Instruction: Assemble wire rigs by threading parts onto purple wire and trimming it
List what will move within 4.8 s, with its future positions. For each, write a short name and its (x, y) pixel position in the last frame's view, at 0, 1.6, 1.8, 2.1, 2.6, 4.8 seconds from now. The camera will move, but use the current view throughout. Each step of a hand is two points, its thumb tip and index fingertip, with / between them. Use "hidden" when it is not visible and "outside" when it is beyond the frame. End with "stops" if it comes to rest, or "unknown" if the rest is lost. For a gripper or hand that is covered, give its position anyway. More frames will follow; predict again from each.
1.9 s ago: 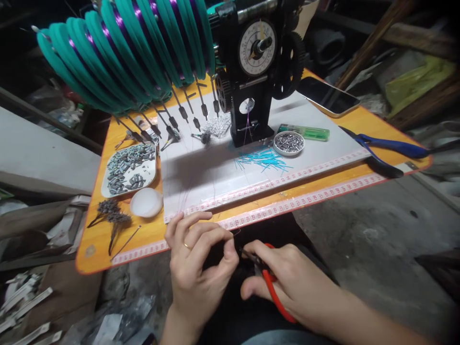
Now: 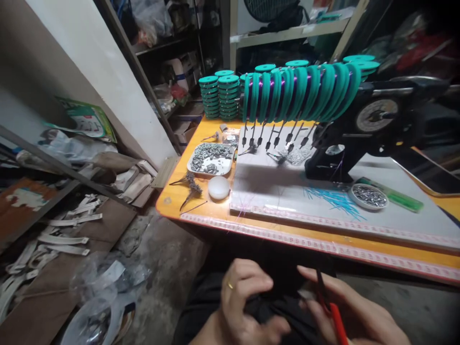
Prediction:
red-handled scissors: (333, 311) hidden outside outside outside hidden
row of teal spools with purple wire: (298, 94) (298, 94) (298, 94) (298, 94) (298, 94) (279, 87)
left hand: (285, 322)/(268, 278) (298, 269)/(314, 253) (300, 262)/(307, 241) (311, 265)/(324, 251) (318, 264)/(336, 260) (326, 187)/(328, 172)

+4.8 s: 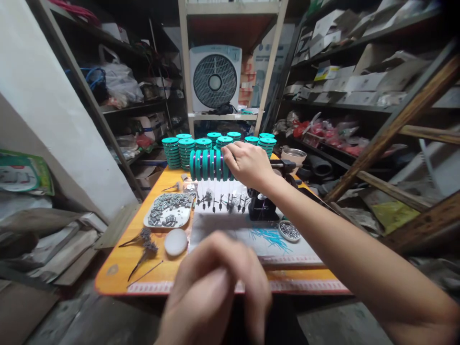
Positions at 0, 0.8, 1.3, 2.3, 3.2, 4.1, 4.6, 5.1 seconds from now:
purple wire strand: hidden hidden (227, 265) (246, 328) (245, 338) (254, 307) (256, 290) (264, 302)
left hand: (242, 240)/(248, 225) (250, 213)/(248, 216) (234, 280)/(231, 263) (222, 338)/(222, 336) (231, 315)/(224, 302) (244, 308)/(254, 306) (250, 292)/(253, 292) (262, 302)/(264, 309)
right hand: (222, 150)/(227, 158) (222, 149)/(223, 151) (269, 257)/(267, 235) (257, 298)/(258, 313) outside (267, 250)/(260, 237) (283, 269)/(280, 268) (278, 299)/(276, 291)

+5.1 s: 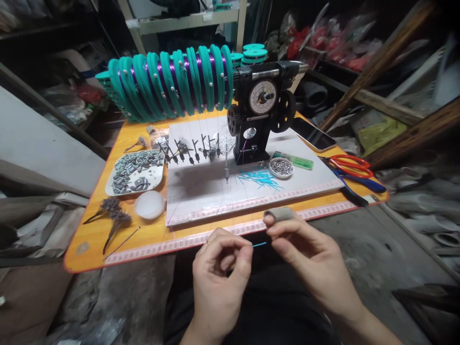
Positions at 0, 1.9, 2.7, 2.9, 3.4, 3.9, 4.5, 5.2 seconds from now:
green lighter: (295, 161) (322, 176) (292, 261) (293, 260) (288, 264) (308, 159) (291, 161) (291, 161)
thin blue tube: (259, 244) hidden (294, 247) (294, 245) (294, 245) hidden hidden hidden
purple wire strand: (251, 246) hidden hidden hidden hidden hidden (250, 232) (250, 233)
right hand: (266, 242)/(265, 234) (328, 183)/(313, 176) (300, 232)/(295, 271) (300, 233)/(295, 271) (294, 234)/(291, 276) (320, 155)/(310, 148) (256, 235)/(252, 230) (260, 235)/(255, 224)

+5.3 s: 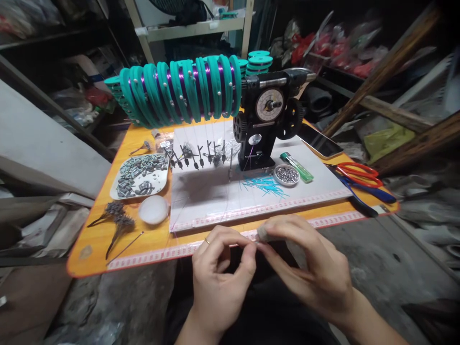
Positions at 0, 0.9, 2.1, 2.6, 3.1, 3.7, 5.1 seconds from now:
purple wire strand: (256, 241) (249, 247) (259, 252) (260, 253) (259, 255) stops
left hand: (249, 246)/(250, 248) (249, 248)/(249, 247) (256, 255)/(257, 253) (254, 256)/(257, 258) (254, 257)/(257, 259) (253, 260)/(258, 262) (255, 262)/(258, 263)
right hand: (268, 246)/(265, 233) (253, 252)/(251, 255) (262, 251)/(261, 249) (264, 246)/(261, 249) (263, 247)/(260, 250) (262, 250)/(260, 252) (263, 251)/(264, 254)

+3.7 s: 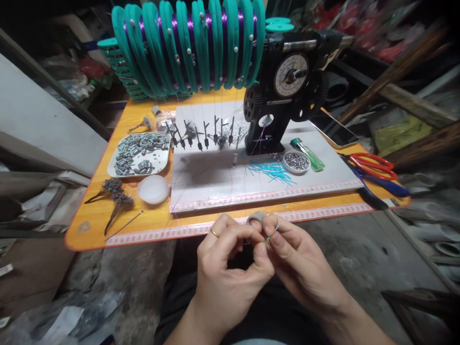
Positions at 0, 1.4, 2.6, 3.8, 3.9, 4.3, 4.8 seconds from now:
purple wire strand: (266, 241) (267, 240) (254, 247) (254, 248) (254, 248) (254, 249) (261, 238)

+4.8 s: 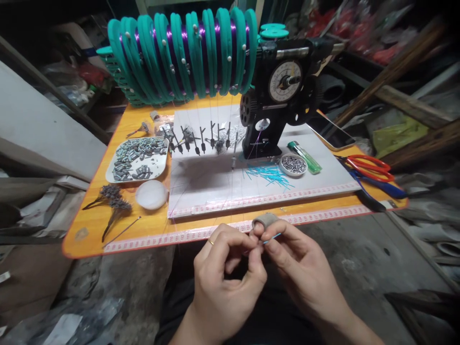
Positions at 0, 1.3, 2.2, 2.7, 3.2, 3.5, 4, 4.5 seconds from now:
row of teal spools with purple wire: (183, 58) (183, 58) (174, 50) (179, 56) stops
thin blue tube: (272, 238) hidden (284, 255) (261, 239) (260, 236) (258, 239) (254, 243) (255, 245)
purple wire strand: (259, 243) (263, 243) (255, 209) (272, 240) (269, 235) (269, 238) (266, 242) (264, 245)
left hand: (254, 252)/(256, 249) (251, 252)/(267, 250) (266, 254)/(276, 254) (247, 240)/(251, 244) (247, 238)/(251, 241) (247, 241)/(250, 244) (242, 247)/(246, 249) (243, 251)/(246, 252)
right hand: (265, 242)/(264, 241) (266, 248)/(269, 253) outside/(206, 43) (308, 152)/(301, 156) (302, 159)/(296, 162) (304, 160)/(301, 164) (283, 242)/(282, 244) (279, 244)/(277, 246)

